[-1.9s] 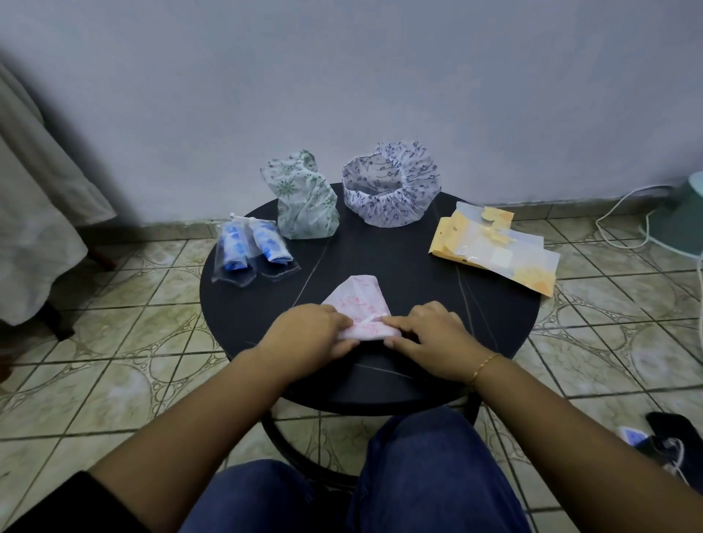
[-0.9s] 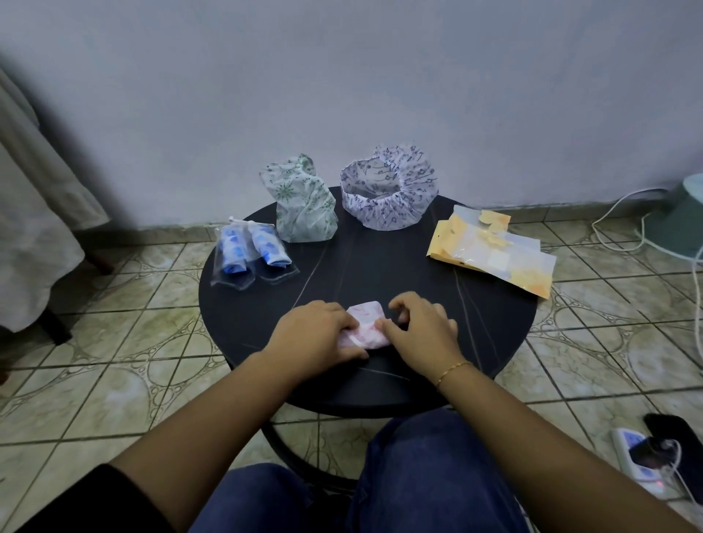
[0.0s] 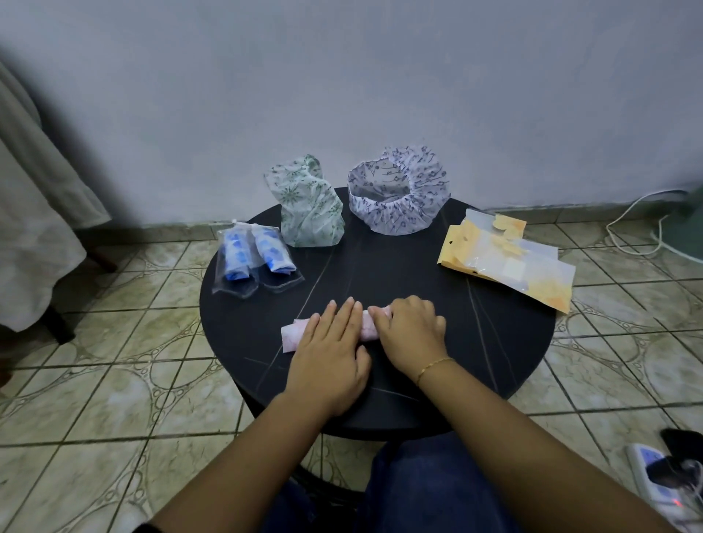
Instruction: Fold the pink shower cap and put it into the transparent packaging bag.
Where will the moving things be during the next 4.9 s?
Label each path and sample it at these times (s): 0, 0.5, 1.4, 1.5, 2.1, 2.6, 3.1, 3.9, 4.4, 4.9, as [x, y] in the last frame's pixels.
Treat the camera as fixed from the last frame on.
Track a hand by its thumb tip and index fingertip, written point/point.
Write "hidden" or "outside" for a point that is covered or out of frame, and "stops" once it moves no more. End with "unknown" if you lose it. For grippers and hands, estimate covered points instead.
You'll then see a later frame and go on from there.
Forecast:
pink shower cap: [349, 327] [299, 331] [345, 330] [297, 334] [346, 333] [327, 331] [333, 333] [385, 296] [500, 271] [494, 269]
left hand: [365, 346]/[359, 304] [368, 350]/[360, 297] [330, 344]/[305, 292] [367, 353]/[360, 292] [349, 348]/[333, 313] [334, 352]/[316, 314] [332, 345]/[316, 312] [386, 322]/[378, 299] [464, 287]/[452, 270] [463, 235]/[476, 254]
right hand: [377, 304]/[386, 308] [343, 339]/[354, 298] [375, 346]/[371, 308] [372, 350]/[370, 308] [380, 353]/[374, 314] [322, 344]/[333, 302] [363, 338]/[357, 311] [391, 324]/[392, 301] [489, 294]/[503, 282] [487, 293]/[500, 281]

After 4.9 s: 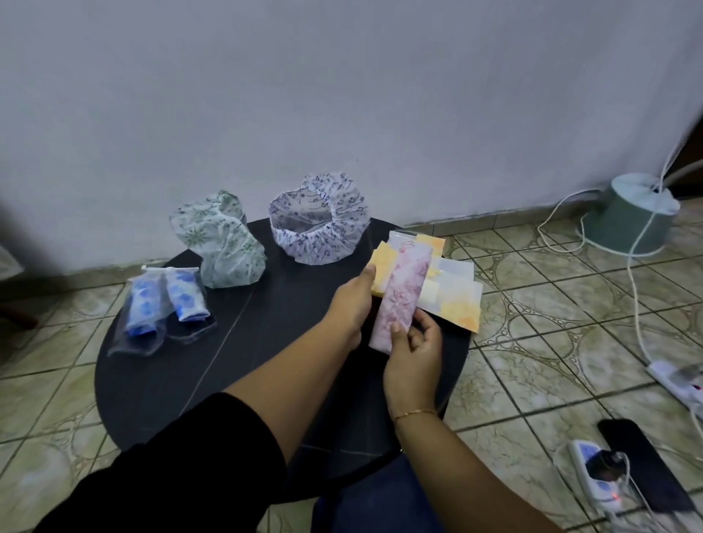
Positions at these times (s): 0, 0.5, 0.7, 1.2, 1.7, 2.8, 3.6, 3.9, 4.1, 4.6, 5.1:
pink shower cap: [401, 297] [351, 298] [306, 315] [251, 363] [262, 298] [315, 330] [330, 386] [333, 384] [331, 383] [319, 371] [317, 369]
transparent packaging bag with yellow print: [432, 287] [332, 301] [328, 306] [287, 331] [264, 294] [283, 327] [293, 323] [295, 323] [293, 322] [292, 322] [298, 326]
left hand: [371, 264]/[386, 281] [274, 303]/[280, 304] [248, 324]/[252, 321] [168, 332]/[213, 347] [126, 311]/[141, 295] [289, 395]/[294, 350] [309, 387]/[310, 336] [304, 383]/[296, 340] [303, 407]/[300, 357] [307, 401]/[305, 350] [307, 405]/[309, 361]
right hand: [397, 321]/[408, 308] [363, 329]/[367, 307] [332, 349]/[329, 324] [299, 369]/[294, 367] [297, 329]/[295, 314] [319, 341]/[322, 329] [339, 374]/[323, 371] [348, 374]/[334, 368] [346, 376]/[330, 371] [322, 391]/[317, 356] [320, 376]/[318, 363]

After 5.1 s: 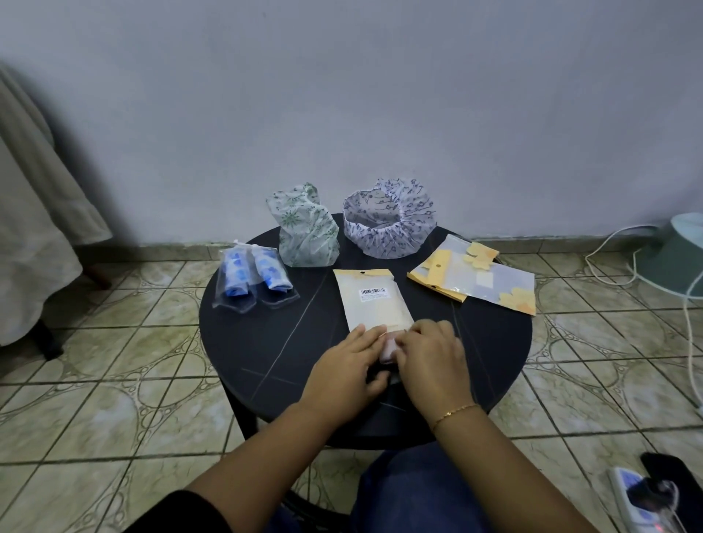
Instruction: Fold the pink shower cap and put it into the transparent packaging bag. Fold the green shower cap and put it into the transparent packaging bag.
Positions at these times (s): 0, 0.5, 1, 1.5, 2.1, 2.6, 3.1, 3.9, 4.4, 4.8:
pink shower cap: [389, 345] hidden hidden hidden [265, 277] stops
transparent packaging bag with yellow print: [375, 306] [382, 309] [365, 303] [242, 260] stops
green shower cap: [305, 227] [305, 227] [305, 227] [305, 227] [305, 227] [314, 239] [379, 286] [371, 300] [376, 331] [372, 334]
left hand: [386, 371]/[385, 336] [389, 375]/[391, 334] [346, 309]/[332, 321] [242, 279]/[229, 266] [233, 248]/[222, 246] [226, 230]/[226, 240] [318, 286]/[333, 303] [318, 312]/[320, 312] [284, 332]/[288, 335] [281, 336]/[279, 332]
right hand: [398, 348]/[394, 338] [404, 333]/[400, 315] [388, 352]/[382, 328] [292, 301]/[279, 282] [301, 229]/[336, 190] [331, 230]/[329, 196] [371, 330]/[360, 286] [414, 295]/[415, 309] [467, 334]/[455, 339] [468, 313]/[442, 321]

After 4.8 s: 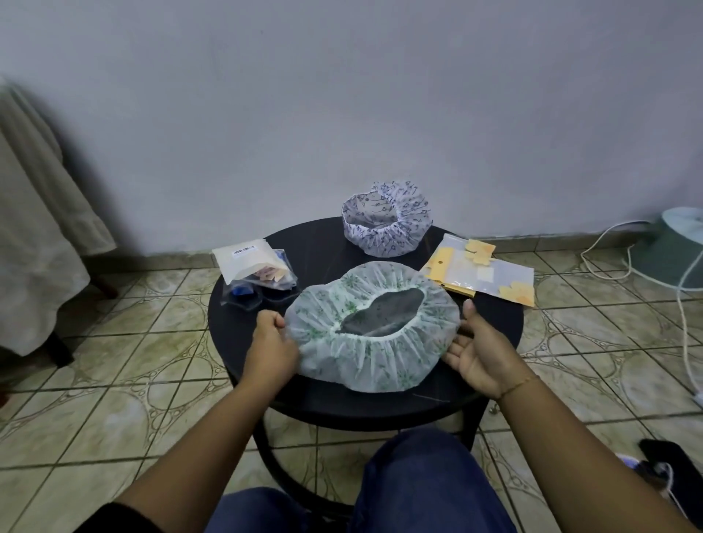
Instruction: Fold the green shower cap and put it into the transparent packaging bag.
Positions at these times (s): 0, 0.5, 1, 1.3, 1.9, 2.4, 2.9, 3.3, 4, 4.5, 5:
green shower cap: [372, 326] [380, 321] [375, 318] [380, 302] [383, 319] [384, 312] [379, 304] [376, 306] [380, 319] [381, 323] [368, 311]
left hand: [286, 329]/[285, 325] [300, 307]/[310, 362] [325, 283]/[330, 306] [305, 323]/[308, 321] [320, 319]/[302, 326] [315, 324]/[324, 319] [333, 340]/[324, 324] [332, 345]/[325, 327] [297, 304]/[294, 321] [307, 322]/[312, 313] [314, 333]/[302, 335]
right hand: [460, 302]/[437, 311] [431, 311]/[473, 288] [431, 307]/[457, 342] [453, 309]/[456, 320] [446, 317]/[473, 312] [442, 342]/[465, 338] [440, 335]/[467, 335] [433, 348]/[460, 335] [456, 318]/[475, 323] [453, 306]/[460, 324] [453, 308]/[464, 354]

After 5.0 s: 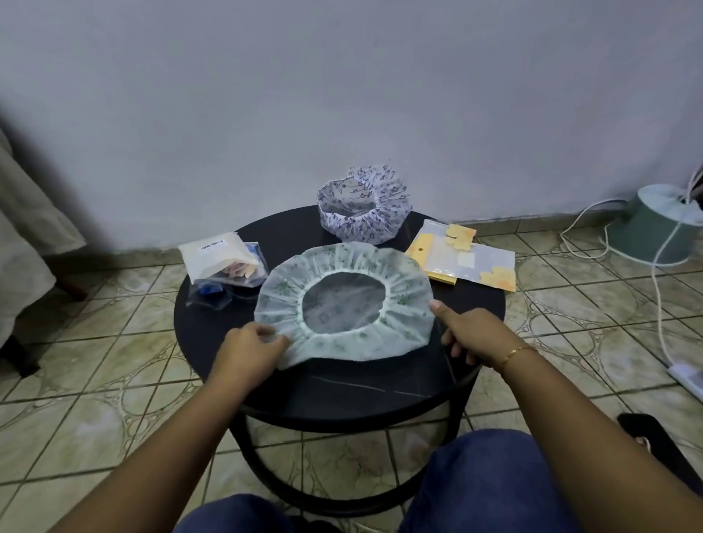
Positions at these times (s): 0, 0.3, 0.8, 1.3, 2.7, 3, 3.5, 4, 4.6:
green shower cap: [346, 304] [361, 320] [373, 324] [362, 323] [364, 328] [362, 326] [363, 321] [361, 310] [353, 322]
left hand: [288, 332]/[275, 334] [339, 358]/[314, 394] [304, 307]/[305, 295] [277, 357]/[276, 321] [292, 368]/[279, 304] [281, 345]/[278, 300] [284, 372]/[298, 330] [274, 325]/[277, 336] [272, 318]/[264, 289]
right hand: [433, 298]/[445, 346] [431, 304]/[440, 335] [437, 312]/[434, 307] [442, 327]/[442, 296] [418, 352]/[430, 306] [455, 316]/[449, 297] [447, 343]/[435, 328] [441, 309]/[443, 317] [423, 311]/[435, 315]

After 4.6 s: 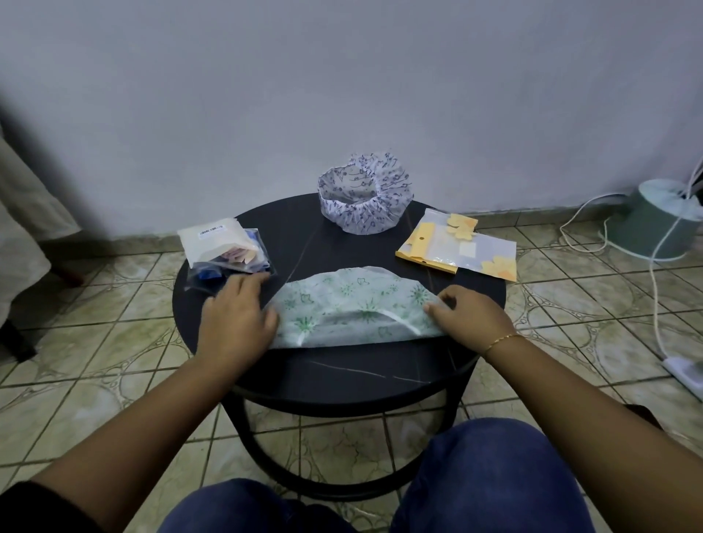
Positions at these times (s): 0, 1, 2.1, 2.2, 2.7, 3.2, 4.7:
green shower cap: [354, 309] [356, 308] [358, 308] [354, 307] [345, 300] [336, 308] [338, 303]
left hand: [272, 303]/[264, 274] [341, 318]/[320, 281] [349, 312]/[341, 276] [338, 314]/[331, 278] [305, 322]/[293, 298] [334, 360]/[332, 334] [357, 346]/[349, 353]
right hand: [424, 299]/[436, 303] [382, 295]/[398, 279] [373, 300]/[373, 275] [372, 300]/[373, 275] [376, 312]/[375, 300] [370, 333]/[356, 335] [375, 337]/[376, 342]

